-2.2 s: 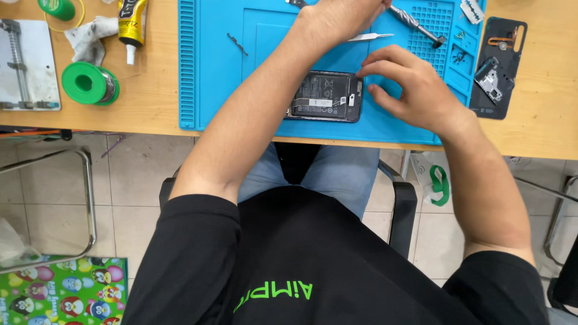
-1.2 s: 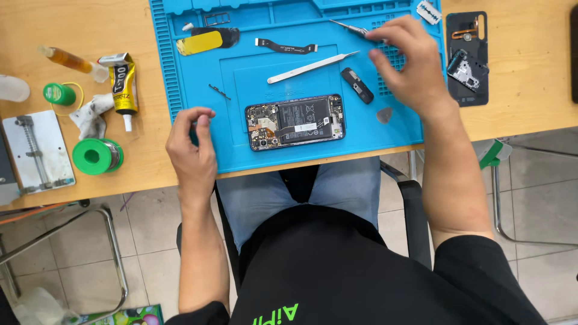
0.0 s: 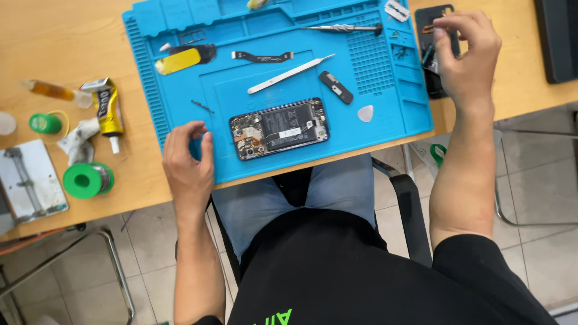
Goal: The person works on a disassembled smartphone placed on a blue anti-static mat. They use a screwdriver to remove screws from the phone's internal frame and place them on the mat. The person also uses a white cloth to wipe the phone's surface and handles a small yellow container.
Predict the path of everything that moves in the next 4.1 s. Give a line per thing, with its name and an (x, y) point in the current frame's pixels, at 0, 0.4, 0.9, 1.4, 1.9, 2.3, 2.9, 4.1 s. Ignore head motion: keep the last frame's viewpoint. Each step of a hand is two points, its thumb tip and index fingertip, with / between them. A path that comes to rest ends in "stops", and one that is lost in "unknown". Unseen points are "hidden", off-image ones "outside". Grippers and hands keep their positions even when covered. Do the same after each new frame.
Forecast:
black flex ribbon cable: (263, 59) (263, 59) (258, 59) (283, 102) (297, 115) (294, 120) (291, 113) (294, 114)
left hand: (206, 132)/(203, 127) (223, 125)/(220, 116) (244, 62)/(240, 61) (279, 116)/(269, 112) (286, 137)/(254, 119) (294, 116)/(291, 115) (290, 115)/(287, 109) (293, 111)/(291, 113)
right hand: (441, 31)/(433, 25) (356, 81)/(349, 81) (366, 181)/(363, 184) (546, 263)/(516, 243) (314, 127)/(311, 133) (322, 106)/(317, 112) (334, 116)/(326, 108) (327, 123)/(321, 113)

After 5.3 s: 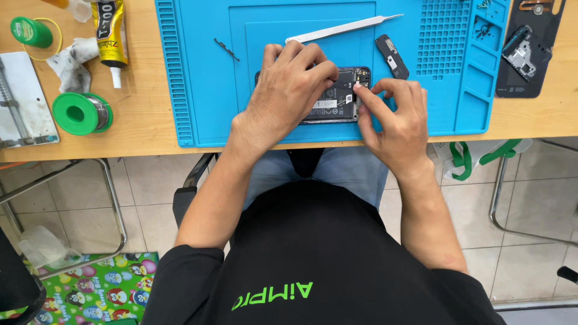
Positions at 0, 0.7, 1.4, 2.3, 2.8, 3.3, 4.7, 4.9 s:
black flex ribbon cable: (341, 85) (341, 84) (342, 84) (336, 82) (336, 82) (320, 85) hidden hidden
left hand: (330, 75)/(327, 77) (327, 73)/(327, 74) (320, 72)/(330, 78) (323, 91)/(341, 85) (325, 89)/(343, 82) (271, 93)/(280, 78) (338, 73)/(353, 76) (340, 74)/(359, 75)
right hand: (366, 101)/(358, 87) (362, 101)/(359, 86) (362, 102)/(359, 85) (363, 104)/(358, 88) (362, 104)/(357, 86) (361, 104)/(357, 86) (368, 98)/(367, 84) (380, 100)/(372, 90)

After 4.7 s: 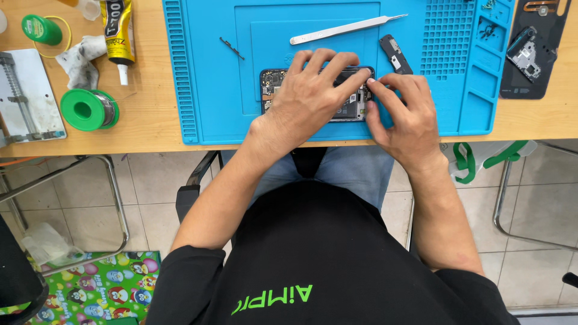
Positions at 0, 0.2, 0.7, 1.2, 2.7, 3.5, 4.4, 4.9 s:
left hand: (342, 72)/(358, 74) (344, 73)/(363, 74) (354, 73)/(363, 75) (361, 73)/(362, 81) (266, 107)/(294, 88) stops
right hand: (373, 97)/(371, 83) (384, 99)/(376, 89) (387, 108)/(370, 96) (377, 106)/(370, 94) (373, 106)/(364, 87) stops

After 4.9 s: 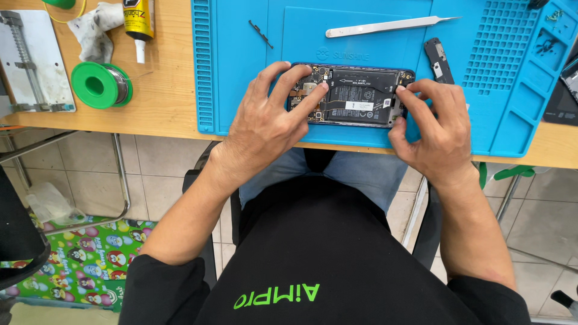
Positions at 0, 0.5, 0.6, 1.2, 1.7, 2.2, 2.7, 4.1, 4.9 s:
black flex ribbon cable: (362, 84) (362, 83) (362, 85) (376, 87) (388, 88) (393, 90) (393, 90) hidden hidden
black phone speaker module: (439, 61) (439, 61) (439, 61) (439, 61) (439, 61) (439, 61) (442, 60) (408, 101) (409, 109)
left hand: (290, 105)/(322, 86) (305, 106)/(322, 86) (307, 106)/(321, 86) (376, 89)/(402, 73) (380, 86)/(399, 67) (384, 83)/(400, 74) (379, 93)/(402, 81) (387, 129)/(406, 100) (374, 116)/(412, 98)
right hand: (404, 113)/(400, 93) (405, 110)/(401, 93) (407, 111)/(402, 92) (408, 114)/(401, 92) (406, 114)/(404, 94) (406, 116)/(407, 94) (444, 83)/(455, 63) (415, 131)/(405, 123) (424, 135)/(412, 119)

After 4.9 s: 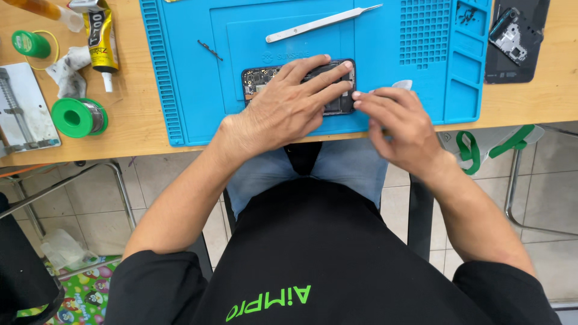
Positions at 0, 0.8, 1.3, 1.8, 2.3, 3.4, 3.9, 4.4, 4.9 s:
silver precision screwdriver: hidden outside (429, 6) (421, 66) (418, 70) (425, 73) (424, 77) (409, 71) (394, 70)
left hand: (326, 106)/(352, 83) (345, 97)/(352, 79) (344, 98)/(351, 77) (361, 89)/(351, 79) (354, 81)/(349, 84) (358, 92)/(355, 77) (354, 104)/(349, 81) stops
right hand: (373, 115)/(358, 102) outside outside (424, 65)/(496, 42) (416, 70)/(482, 49) (429, 74)/(502, 59) (429, 78)/(498, 67) (406, 73)/(463, 55) (388, 69)/(436, 50)

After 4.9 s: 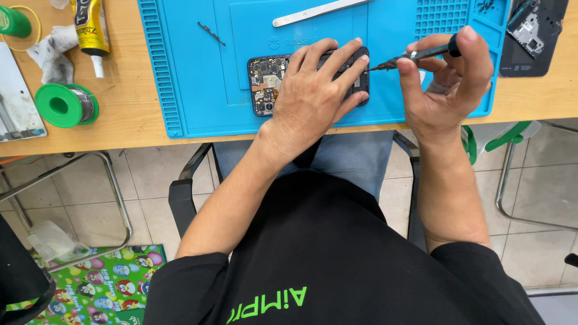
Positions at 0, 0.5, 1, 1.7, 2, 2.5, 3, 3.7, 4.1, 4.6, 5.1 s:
silver precision screwdriver: (416, 57) (416, 55) (417, 55) (405, 59) (406, 50) (401, 46) (405, 42) (406, 34) (402, 41) (432, 45) (414, 66)
left hand: (364, 93)/(362, 59) (364, 93)/(364, 58) (364, 93)/(363, 58) (365, 92)/(363, 57) (365, 93)/(364, 57) (363, 94)/(360, 50) (363, 94)/(360, 49) (360, 94)/(360, 48) (360, 97)/(361, 51) (360, 97)/(359, 56) (368, 76)/(362, 75)
right hand: (404, 56)/(464, 35) (406, 54)/(463, 36) (408, 56)/(468, 36) (391, 58)/(437, 43) (381, 52)/(406, 37) (382, 50)/(417, 39) (387, 56)/(413, 29) (383, 43)/(410, 15) (386, 58)/(396, 34) (415, 33)/(446, 19) (396, 48)/(429, 47)

